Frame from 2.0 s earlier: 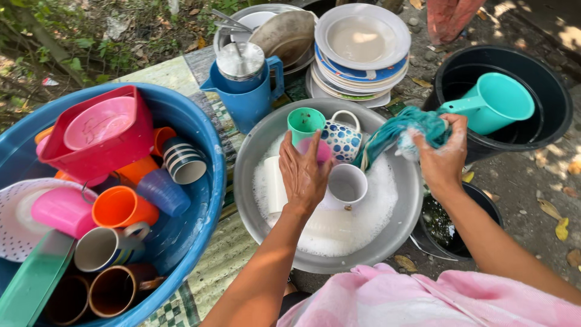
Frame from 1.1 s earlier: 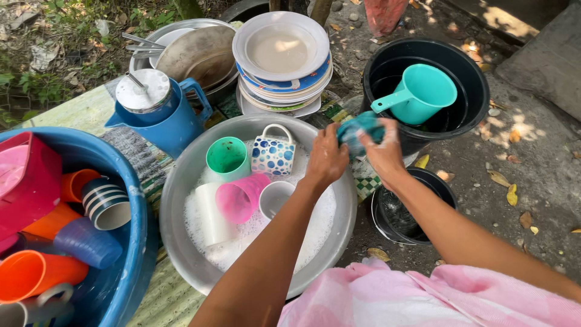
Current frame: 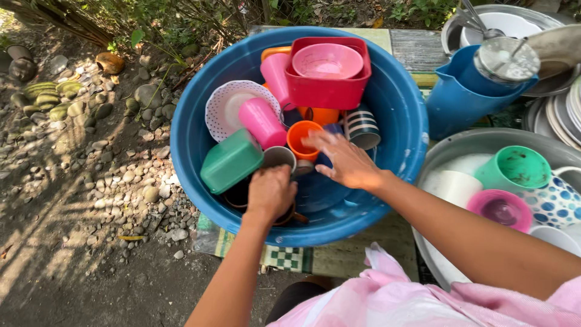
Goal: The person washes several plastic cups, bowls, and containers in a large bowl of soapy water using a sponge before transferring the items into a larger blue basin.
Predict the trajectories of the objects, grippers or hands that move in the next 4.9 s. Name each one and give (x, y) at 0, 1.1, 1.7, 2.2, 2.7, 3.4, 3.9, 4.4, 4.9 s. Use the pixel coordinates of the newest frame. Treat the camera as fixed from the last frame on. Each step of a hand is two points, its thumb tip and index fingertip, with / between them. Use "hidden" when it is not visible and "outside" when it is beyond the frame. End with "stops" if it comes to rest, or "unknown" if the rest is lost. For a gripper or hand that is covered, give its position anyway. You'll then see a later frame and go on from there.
pink plastic cup: (498, 212) (498, 212) (513, 198) (527, 196) (527, 196) (527, 196) (530, 198) (510, 205) (510, 205)
white mug with blue dots: (554, 200) (554, 200) (554, 200) (554, 200) (554, 200) (555, 195) (558, 183) (553, 180) (553, 180)
cream plastic cup: (451, 189) (451, 189) (451, 189) (453, 209) (509, 234) stops
orange plastic cup: (305, 140) outside (554, 181) (559, 182) (559, 182) (562, 178) (545, 173) (537, 189) (537, 189)
blue and yellow striped mug: (281, 162) (466, 143) (460, 134) (453, 129) (459, 156) (445, 189) stops
brown ceramic mug: (285, 213) (285, 213) (285, 213) (285, 213) (285, 213) (285, 213) (285, 213) (285, 213) (281, 198)
left hand: (294, 185)/(286, 178) (486, 164)/(477, 161) (485, 147)/(469, 143) (475, 145)/(459, 144) (474, 177)/(464, 178) (544, 197)/(567, 167) (540, 196)/(536, 180) (425, 164)/(433, 156) (260, 182)/(269, 169)
right hand: (317, 170)/(312, 143) outside (556, 201)/(565, 173) (448, 200)/(458, 177) (530, 214)/(530, 203) (540, 201)/(543, 162) (553, 213)/(554, 200) (472, 177)/(461, 174) (300, 219)/(288, 208)

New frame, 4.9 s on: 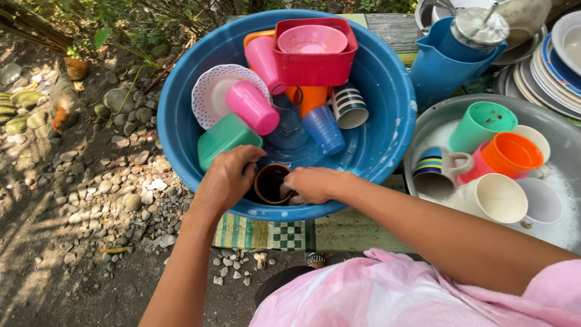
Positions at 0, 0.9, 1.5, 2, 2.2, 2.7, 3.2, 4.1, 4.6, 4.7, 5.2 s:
blue and yellow striped mug: (436, 172) (436, 172) (436, 172) (436, 172) (436, 172) (436, 172) (440, 161) (448, 140) (442, 146) (440, 151) (450, 141)
brown ceramic mug: (274, 183) (443, 150) (453, 188) outside outside (571, 192) stops
brown ceramic mug: (246, 173) (246, 174) (369, 138) (547, 158) (550, 163) (454, 137) (477, 160) (454, 185) (447, 171) stops
left hand: (252, 166)/(260, 153) (242, 189)/(244, 150) (376, 162)/(372, 114) (550, 192)/(546, 127) (557, 196)/(543, 132) (471, 157)/(443, 110) (482, 191)/(474, 133) (436, 208)/(463, 164) (343, 130)/(331, 119) (300, 153)/(270, 132) (259, 150)/(259, 132)
right hand: (295, 203)/(282, 193) (421, 181)/(428, 171) (441, 214)/(451, 205) outside (569, 199)/(577, 200) (481, 166)/(478, 152) (447, 147)/(447, 142) (461, 151)/(462, 132) (449, 128)/(468, 147) (441, 113)/(452, 126) (333, 170)/(335, 168)

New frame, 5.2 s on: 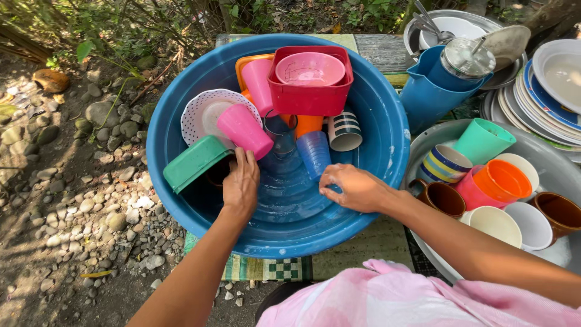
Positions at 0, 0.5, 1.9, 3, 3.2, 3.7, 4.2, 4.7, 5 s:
cream plastic cup: (492, 228) (492, 228) (492, 228) (492, 228) (492, 228) (492, 228) (492, 228) (492, 228) (472, 235)
cream plastic cup: (515, 268) (515, 268) (515, 268) (515, 268) (515, 268) (515, 268) (491, 256) (565, 232) (485, 229)
brown ceramic mug: (221, 171) (233, 185) (578, 239) (550, 245) stops
clear drinking glass: (281, 133) (281, 133) (281, 133) (272, 128) (278, 127) (364, 146) (476, 209) (458, 208) (456, 205)
translucent blue plastic cup: (314, 154) (314, 154) (314, 154) (307, 152) (311, 161) (323, 163) (335, 166) stops
left hand: (247, 172)/(246, 154) (259, 182)/(257, 167) (510, 215)/(522, 209) (280, 144)/(277, 133) (286, 142)/(286, 144) (357, 144)/(359, 145) (473, 206)/(471, 206) (462, 208)/(458, 206) (460, 205)/(454, 204)
right hand: (322, 193)/(324, 190) (339, 188)/(338, 187) (544, 253)/(541, 258) (315, 159)/(312, 129) (317, 169)/(316, 141) (418, 180)/(424, 171) (498, 266)/(527, 245) outside (493, 271)/(490, 248)

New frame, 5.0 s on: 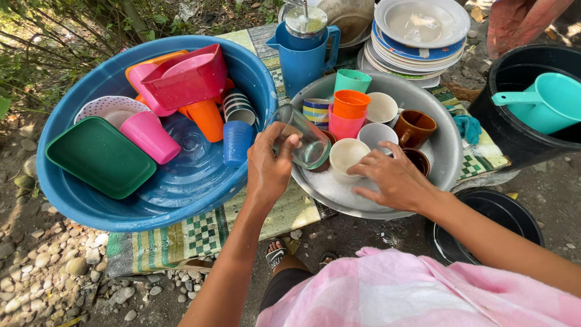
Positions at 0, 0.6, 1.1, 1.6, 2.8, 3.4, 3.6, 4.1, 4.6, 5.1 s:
cream plastic cup: (349, 166) (385, 111) (378, 142) (382, 132) stops
cream plastic cup: (350, 156) (410, 90) (383, 132) (387, 125) stops
clear drinking glass: (301, 137) (345, 163) (355, 175) (348, 163) stops
dark green mug with white stripes: (238, 108) (238, 108) (238, 108) (238, 108) (242, 99) (404, 173) (395, 171) (384, 173) (390, 169) (390, 169)
orange plastic cup: (206, 120) (206, 120) (206, 120) (206, 120) (214, 127) (298, 84) (329, 115) (310, 121) (296, 132) (322, 113)
left hand: (297, 135)/(298, 136) (340, 165)/(347, 160) (345, 187)/(356, 178) (204, 142)/(207, 135) (210, 125)/(210, 124) (299, 104)/(298, 95) (329, 127)/(326, 120) (304, 131)/(304, 123) (287, 113)/(287, 115) (231, 94)/(226, 95)
right hand: (358, 188)/(353, 170) (407, 112)/(415, 99) (382, 158)/(375, 146) (260, 136)/(254, 131) (265, 98)/(263, 102) (381, 180)/(390, 181) (375, 179)/(381, 179) (371, 176)/(379, 173) (286, 146)/(299, 91) (314, 133)/(336, 104)

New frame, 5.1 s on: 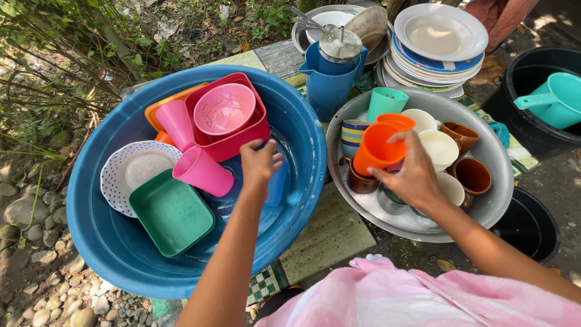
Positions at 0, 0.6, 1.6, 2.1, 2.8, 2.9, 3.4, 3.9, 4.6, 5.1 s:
red square container: (227, 118) (242, 121) (90, 186) (170, 185) (236, 196) (236, 196) (236, 196) (233, 200) (239, 193) (239, 193)
pink plastic bowl: (224, 109) (243, 113) (93, 174) (164, 177) (235, 190) (232, 189) (137, 180) (162, 187) (142, 172) (222, 194)
green rectangular container: (172, 213) (172, 213) (188, 209) (254, 150) (268, 172) (269, 177) (257, 185) (230, 198) stops
white polka-dot bowl: (141, 175) (141, 175) (141, 175) (141, 175) (141, 175) (141, 175) (141, 175) (141, 175) (125, 176) (199, 202)
left hand: (272, 138)/(261, 136) (247, 141)/(248, 147) (98, 225)/(61, 240) (184, 218)/(146, 238) (238, 213)/(242, 204) (241, 212)/(247, 204) (162, 191)/(155, 192) (197, 228)/(182, 193) (171, 194)/(166, 185) (204, 236)/(215, 213)
right hand: (373, 170)/(395, 140) (364, 164)/(367, 147) (220, 215)/(228, 210) (287, 146)/(294, 142) (279, 153)/(285, 139) (281, 150)/(287, 138) (267, 157)/(286, 161) (256, 210)/(277, 222) (265, 197)/(273, 193) (265, 192)/(269, 189)

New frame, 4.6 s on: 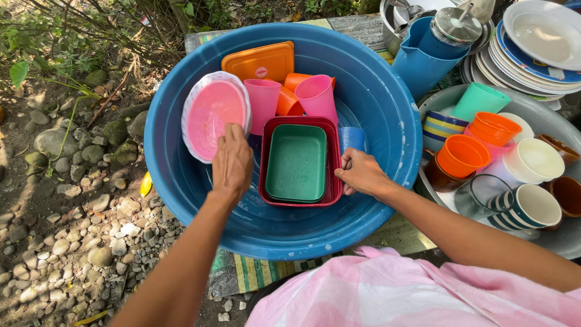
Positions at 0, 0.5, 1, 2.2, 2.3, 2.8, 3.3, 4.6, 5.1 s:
red square container: (300, 162) (302, 162) (305, 163) (305, 163) (305, 163) (305, 163) (303, 163) (345, 110) (534, 80)
pink plastic bowl: (216, 118) (310, 157) (304, 153) (308, 150) (308, 150) (308, 150) (287, 159) (336, 86) (534, 53)
green rectangular container: (296, 163) (296, 163) (296, 163) (296, 163) (296, 163) (296, 163) (292, 169) (332, 113) (522, 54)
white polka-dot bowl: (216, 116) (307, 161) (310, 150) (314, 149) (314, 149) (314, 149) (312, 147) (374, 75) outside
orange rectangular lid: (259, 64) (259, 64) (259, 64) (253, 63) (234, 63) (298, 141) (318, 159) (382, 100) outside
left hand: (242, 147)/(239, 137) (287, 197)/(305, 176) (309, 159)/(305, 147) (237, 70)/(229, 72) (218, 66)/(212, 71) (272, 168)/(277, 163) (270, 179)/(259, 175) (331, 133)/(310, 117) (506, 90)/(492, 93)
right hand: (335, 171)/(343, 168) (338, 166)/(339, 164) (330, 150)/(346, 121) (329, 152)/(347, 131) (329, 150)/(349, 130) (344, 134)/(350, 114) (339, 162)/(350, 148) (418, 128)/(406, 121) outside

